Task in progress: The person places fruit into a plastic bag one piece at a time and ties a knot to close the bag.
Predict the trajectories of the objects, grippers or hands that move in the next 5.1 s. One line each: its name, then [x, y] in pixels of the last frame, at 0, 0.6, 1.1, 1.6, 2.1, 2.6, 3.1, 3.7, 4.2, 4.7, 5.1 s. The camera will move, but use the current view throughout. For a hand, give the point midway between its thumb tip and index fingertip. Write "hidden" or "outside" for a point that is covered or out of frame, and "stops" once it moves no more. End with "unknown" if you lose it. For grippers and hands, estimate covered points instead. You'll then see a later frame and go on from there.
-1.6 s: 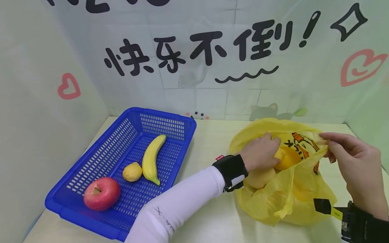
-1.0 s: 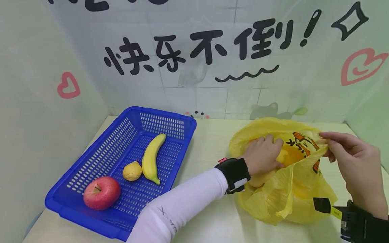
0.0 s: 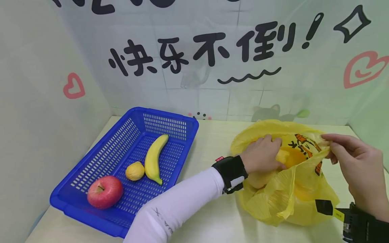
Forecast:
red apple: [105, 192] [105, 192] [105, 192] [105, 192] [105, 192] [105, 192] [106, 191] [108, 191] [115, 175] [141, 167] [186, 168]
left hand: [276, 157] [258, 146] [231, 137] [191, 129] [142, 150] [116, 180] [115, 186] [117, 186] [122, 169] [143, 161] [186, 162]

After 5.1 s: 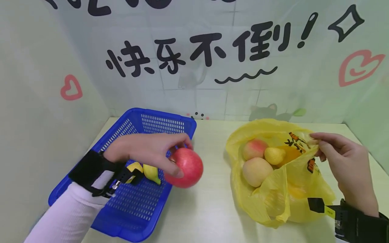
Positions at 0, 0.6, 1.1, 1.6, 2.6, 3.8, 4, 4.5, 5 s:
red apple: [184, 168] [222, 161] [233, 162] [251, 164] [244, 151] [242, 156] stops
left hand: [184, 162] [222, 156] [233, 157] [249, 160] [244, 146] [241, 150] [241, 151] [243, 151] [242, 145]

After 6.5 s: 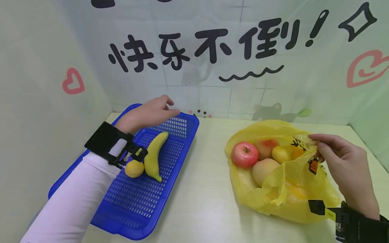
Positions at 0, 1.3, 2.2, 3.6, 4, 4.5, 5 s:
yellow banana: [153, 156] [152, 157] [154, 157] [184, 131] [208, 138] [232, 150] [253, 155]
left hand: [175, 109] [155, 153] [158, 159] [184, 134] [204, 142] [222, 156] [240, 161]

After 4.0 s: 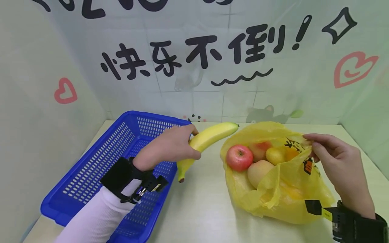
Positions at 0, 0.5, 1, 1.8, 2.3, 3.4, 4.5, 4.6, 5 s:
yellow banana: [201, 142] [225, 153] [246, 157] [267, 164] [280, 169] [289, 175] [280, 177] [275, 178] [275, 178]
left hand: [197, 146] [215, 159] [233, 164] [250, 169] [261, 172] [274, 176] [275, 171] [274, 167] [255, 143]

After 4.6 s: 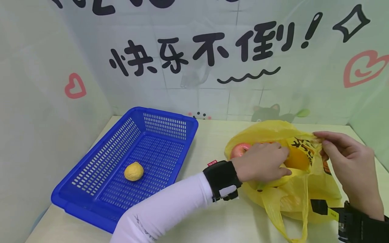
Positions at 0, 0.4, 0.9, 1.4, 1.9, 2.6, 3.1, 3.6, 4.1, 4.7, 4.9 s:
wrinkled yellow lemon: [134, 171] [134, 171] [134, 171] [134, 171] [134, 171] [134, 172] [132, 176] [132, 177] [131, 177] [144, 155] [151, 147]
left hand: [280, 166] [260, 141] [235, 126] [197, 122] [160, 144] [146, 168] [141, 172] [142, 174] [141, 173] [152, 152] [160, 144]

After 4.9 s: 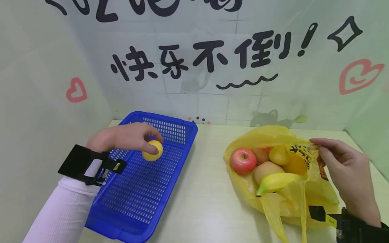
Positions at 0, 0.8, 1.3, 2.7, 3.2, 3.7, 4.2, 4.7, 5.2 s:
wrinkled yellow lemon: [153, 151] [229, 139] [251, 149] [290, 165] [295, 163] [299, 163] hidden hidden hidden
left hand: [160, 147] [231, 137] [252, 148] [288, 161] [294, 160] [296, 163] [293, 167] [289, 153] [266, 139]

